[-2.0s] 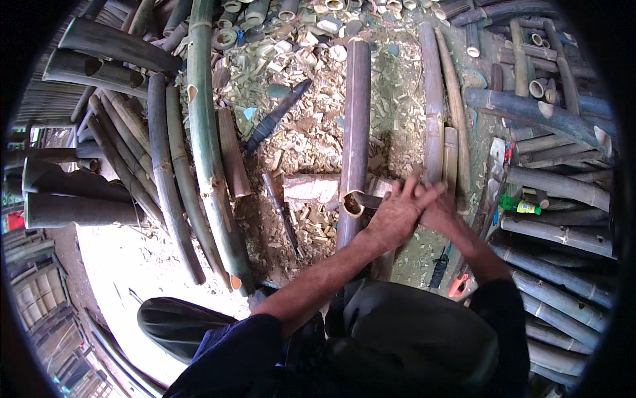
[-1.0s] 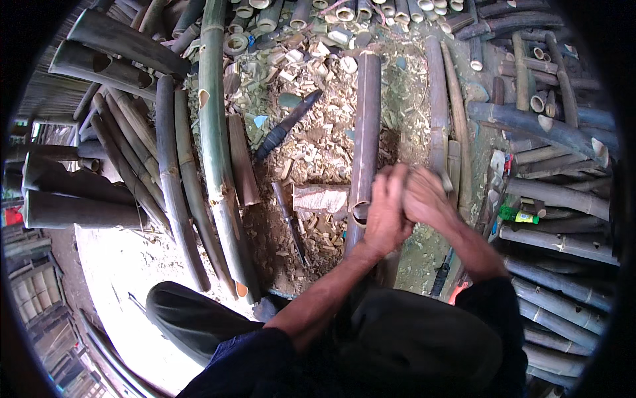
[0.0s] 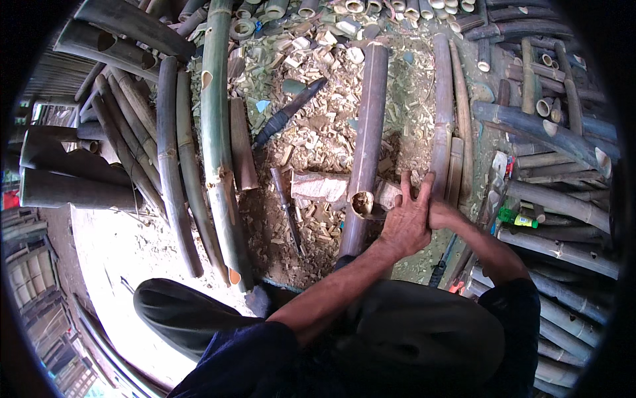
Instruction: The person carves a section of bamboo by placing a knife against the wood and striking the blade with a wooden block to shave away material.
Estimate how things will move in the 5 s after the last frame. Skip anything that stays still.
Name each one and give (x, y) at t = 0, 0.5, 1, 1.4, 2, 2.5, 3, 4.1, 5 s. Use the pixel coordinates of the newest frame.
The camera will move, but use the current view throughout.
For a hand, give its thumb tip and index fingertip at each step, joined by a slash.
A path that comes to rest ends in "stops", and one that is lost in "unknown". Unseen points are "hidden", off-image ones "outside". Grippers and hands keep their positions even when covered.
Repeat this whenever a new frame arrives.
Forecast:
curved knife with black-wrapped handle: (386, 209) (380, 209) (370, 215) (368, 220) (327, 213) (348, 265) (321, 230) (359, 254) (318, 213)
left hand: (419, 227)/(425, 174) (417, 234)/(417, 182) (404, 244)/(415, 203) (382, 257)/(405, 220) (299, 210)/(299, 197) (345, 287)/(331, 269) (300, 236)/(296, 228) (368, 278)/(340, 266) (303, 222)/(296, 210)
right hand: (405, 217)/(399, 202) (400, 227)/(396, 210) (383, 229)/(382, 218) (363, 259)/(363, 224) (344, 211)/(331, 211) (352, 234)/(348, 244) (347, 219)/(332, 224) (355, 222)/(354, 235) (339, 200)/(328, 205)

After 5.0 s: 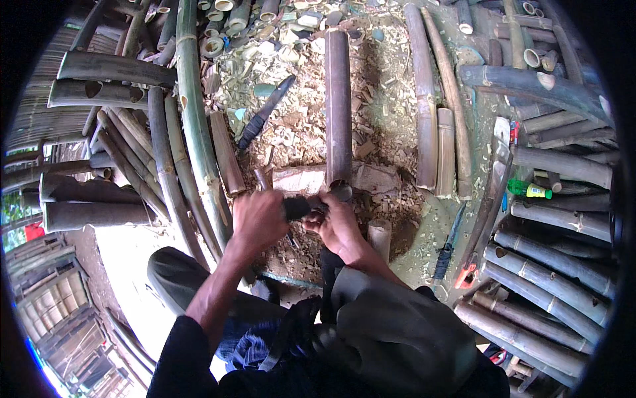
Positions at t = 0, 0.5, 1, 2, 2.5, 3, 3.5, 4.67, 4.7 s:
curved knife with black-wrapped handle: (300, 207) (311, 217) (324, 228) (283, 183) (317, 193) (252, 145) (286, 208) (208, 224) (231, 223)
left hand: (284, 216)/(277, 206) (320, 202)/(317, 199) (393, 242)/(424, 220) (390, 205)/(414, 162) (391, 223)/(417, 199) (363, 180)/(341, 133) (398, 229)/(405, 177) (327, 275)/(313, 236) (319, 275)/(304, 238)
right hand: (321, 192)/(311, 198) (340, 187)/(325, 189) (376, 225)/(384, 213) (386, 189)/(389, 171) (394, 215)/(398, 195) (360, 173)/(359, 171) (386, 225)/(382, 209) (350, 222)/(342, 228) (344, 224)/(335, 230)

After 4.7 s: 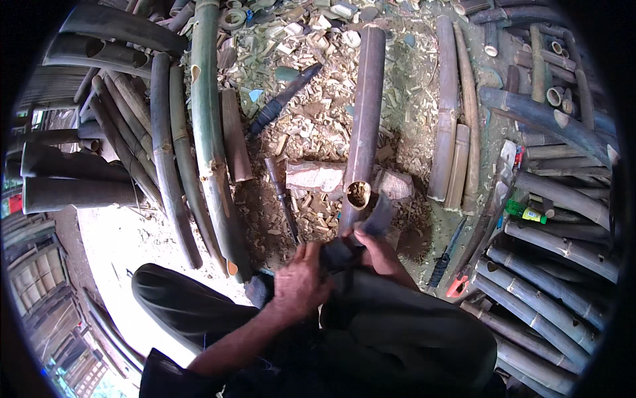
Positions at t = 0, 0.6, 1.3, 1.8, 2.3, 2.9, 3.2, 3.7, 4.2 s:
curved knife with black-wrapped handle: (348, 249) (373, 220) (346, 235) (406, 270) (417, 270) (428, 291) stops
metal chisel with wooden handle: (282, 199) (282, 199) (282, 199) (282, 199) (283, 185) (408, 219) (390, 219) (391, 218) (385, 217)
thick pale wooden club: (386, 256) (386, 256) (386, 256) (386, 256) (386, 256) (393, 269) (441, 278) (500, 301) (455, 264)
left hand: (330, 278)/(319, 238) (313, 260)/(301, 245) (310, 239)/(292, 226) (331, 255)/(321, 236) (289, 183)/(274, 178) (420, 236)/(430, 216) (412, 245)/(412, 229) (410, 241)/(411, 227) (397, 237)/(411, 220)
right hand: (360, 228)/(349, 232) (351, 224)/(339, 229) (336, 201)/(326, 207) (355, 213)/(343, 211) (396, 259)/(418, 252) (356, 312)/(374, 291) (394, 305)/(408, 289) (416, 298)/(452, 286) (402, 287)/(449, 273)

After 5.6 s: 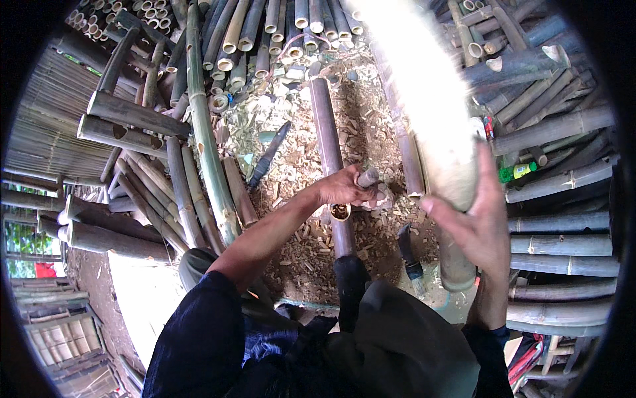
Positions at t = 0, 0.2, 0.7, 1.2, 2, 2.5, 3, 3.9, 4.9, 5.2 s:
metal chisel with wooden handle: (360, 184) (367, 197) (383, 228) (367, 216) (365, 191) (370, 175) (352, 214) (304, 167) (349, 205) (317, 183)
thick pale wooden club: (437, 129) (353, 167) (449, 198) (399, 198) (404, 160) (437, 138) (352, 165) (334, 176) (396, 165) (382, 135)
left hand: (373, 201)/(378, 191) (360, 211)/(368, 203) (401, 240)/(400, 228) (382, 221)/(380, 209) (380, 204)/(375, 200) (387, 191)/(384, 190) (383, 228)/(382, 214) (319, 167)/(318, 162) (363, 200)/(364, 191) (334, 173)/(332, 172)
right hand: (429, 196)/(460, 137) (387, 228)/(399, 183) (431, 262)/(459, 225) (403, 262)/(427, 218) (404, 237)/(432, 187) (417, 221)/(455, 164) (384, 232)/(403, 171) (369, 246)/(385, 192) (407, 239)/(430, 179) (403, 215)/(420, 140)

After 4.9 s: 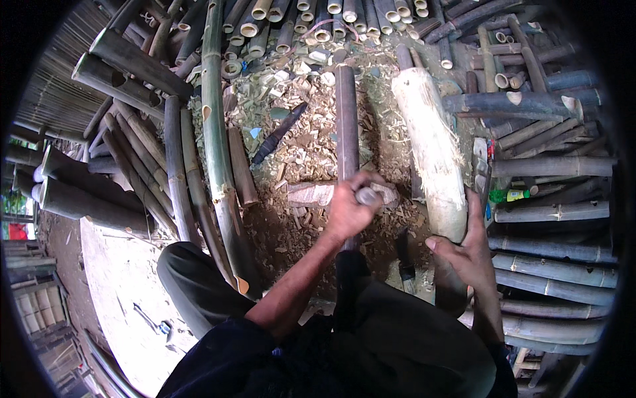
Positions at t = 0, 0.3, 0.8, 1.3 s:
metal chisel with wooden handle: (364, 198) (335, 170) (322, 186) (331, 196)
thick pale wooden club: (437, 169) (445, 140) (333, 123) (322, 166)
left hand: (380, 195)/(382, 187) (356, 164)/(353, 162) (312, 161)/(311, 165) (342, 175)/(332, 164)
right hand: (431, 239)/(457, 188) (450, 218)/(461, 151) (373, 195)/(365, 96) (387, 196)/(329, 142)

